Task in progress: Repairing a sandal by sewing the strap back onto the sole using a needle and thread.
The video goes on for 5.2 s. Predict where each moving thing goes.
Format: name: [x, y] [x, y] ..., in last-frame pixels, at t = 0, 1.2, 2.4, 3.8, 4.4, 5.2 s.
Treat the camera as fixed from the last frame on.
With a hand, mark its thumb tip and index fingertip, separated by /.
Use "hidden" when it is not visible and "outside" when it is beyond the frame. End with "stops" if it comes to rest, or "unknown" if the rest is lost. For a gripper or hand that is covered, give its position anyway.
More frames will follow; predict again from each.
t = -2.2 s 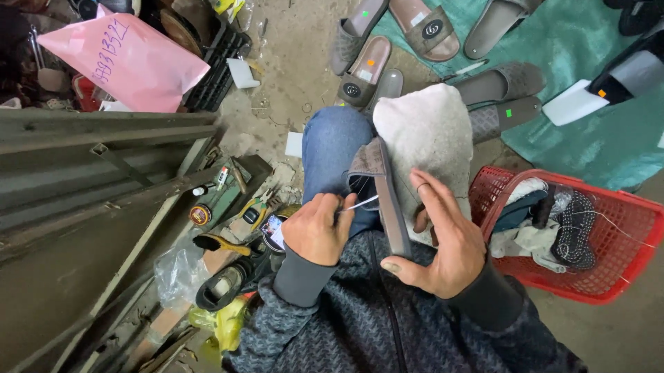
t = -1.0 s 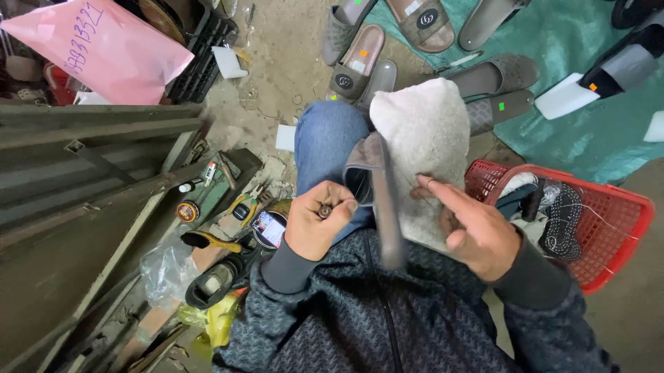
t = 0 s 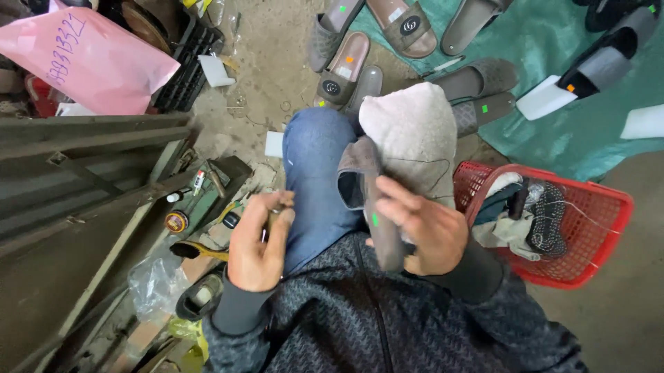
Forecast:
gray-brown slide sandal with green sticker: [376, 202] [437, 190] [435, 197] [380, 201] [344, 219] [370, 212]
sewing awl with metal needle: [276, 209] [402, 184] [385, 188] [344, 179] [316, 183] [342, 179]
thin dark thread: [425, 162] [425, 162] [425, 162] [425, 162] [413, 163] [376, 176]
left hand: [286, 213]/[291, 197] [392, 216]/[404, 185] [377, 208]/[389, 181] [356, 185]/[352, 192] [324, 191]/[314, 167] [349, 182]/[356, 159]
right hand: [370, 244]/[387, 201] [444, 243]/[488, 187] [437, 236]/[447, 189] [400, 216]/[399, 187] [451, 160]/[458, 148] [388, 179]/[379, 162]

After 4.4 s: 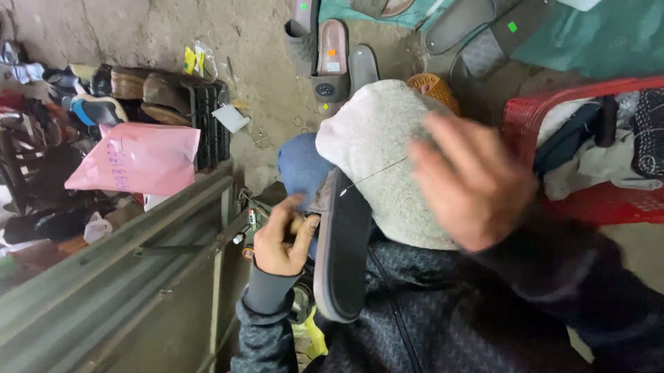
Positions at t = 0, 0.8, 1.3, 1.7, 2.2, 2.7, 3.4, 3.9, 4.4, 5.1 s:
gray-brown slide sandal with green sticker: [340, 243] [346, 241] [346, 241] [322, 251] [341, 245] [343, 240] [366, 224] [369, 216] [358, 231] [384, 215]
sewing awl with metal needle: [304, 218] [318, 211] [308, 215] [275, 269] [299, 253] [301, 250] [299, 256] [339, 234] [311, 266] [307, 249]
thin dark thread: [384, 169] [356, 191] [357, 191] [346, 201] [332, 218] [331, 215] [337, 208] [378, 183] [420, 157] hidden
left hand: [312, 223]/[299, 202] [324, 213]/[326, 186] [328, 220]/[311, 201] [298, 264]/[276, 263] [315, 240]/[301, 257] [311, 239]/[310, 245] [315, 234]/[314, 239] [332, 218]/[335, 211] [326, 261]/[336, 265] [312, 277]/[301, 246]
right hand: [418, 157]/[414, 145] [366, 193]/[348, 181] [364, 190]/[343, 169] [363, 199]/[350, 191] [405, 248]/[396, 258] [353, 324]/[347, 215] [377, 297]/[391, 237] [383, 289]/[400, 234] [587, 83]/[581, 89] [391, 267]/[393, 204]

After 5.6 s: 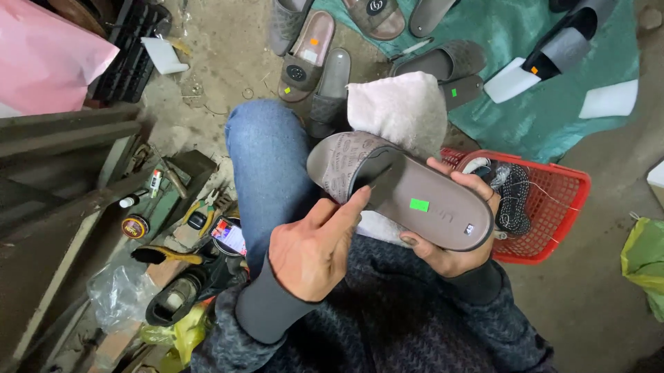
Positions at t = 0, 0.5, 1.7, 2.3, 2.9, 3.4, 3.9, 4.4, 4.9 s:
gray-brown slide sandal with green sticker: [399, 193] [399, 189] [396, 195] [345, 212] [348, 207] [319, 222] [334, 219] [327, 215] [323, 215]
sewing awl with metal needle: [363, 189] [375, 181] [365, 180] [324, 183] [335, 176] [294, 185] [320, 182] [307, 182] [215, 226]
thin dark thread: hidden hidden hidden [373, 198] [373, 198] [373, 198] [364, 210] [345, 200] [322, 185]
left hand: [340, 227]/[361, 192] [356, 221]/[371, 185] [350, 212]/[365, 181] [310, 205]/[327, 185] [332, 192]/[336, 182] [305, 194]/[293, 166] [319, 192]/[328, 164] [315, 188]/[320, 156] [253, 226]/[214, 216]
right hand: [410, 237]/[454, 177] [419, 236]/[457, 177] [418, 232]/[416, 217] [379, 225]/[382, 194] [384, 222]/[380, 191] [424, 157]/[434, 142] [397, 202]/[385, 204] [382, 173]/[364, 165] [365, 178]/[354, 172]

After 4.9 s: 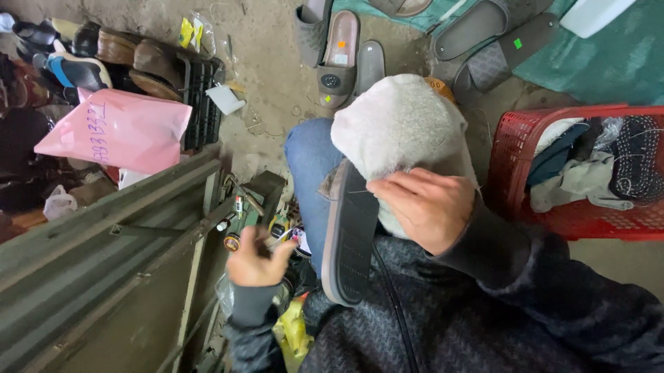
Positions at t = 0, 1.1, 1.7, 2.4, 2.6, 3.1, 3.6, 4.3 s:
gray-brown slide sandal with green sticker: [349, 232] [356, 231] [375, 216] [386, 219] [374, 222] [371, 226] [394, 218] [415, 200]
sewing awl with metal needle: [270, 247] [314, 220] [324, 225] [331, 240] [334, 242] [338, 258] [361, 254] [389, 228]
thin dark thread: [363, 192] hidden hidden [458, 154] [463, 156] [389, 220] [412, 216] [427, 193]
left hand: [301, 243]/[270, 237] [322, 218]/[325, 206] [335, 218]/[326, 229] [353, 230]/[357, 233] [357, 236]/[360, 241] [365, 250]/[368, 252] [388, 247]/[387, 246] [409, 224]/[411, 222]
right hand: [381, 191]/[369, 188] [361, 298]/[372, 211] [381, 286]/[400, 225] [550, 120]/[552, 145] [566, 133]/[569, 146] [393, 191]/[393, 173] [455, 282]/[451, 214] [452, 242]/[472, 208]

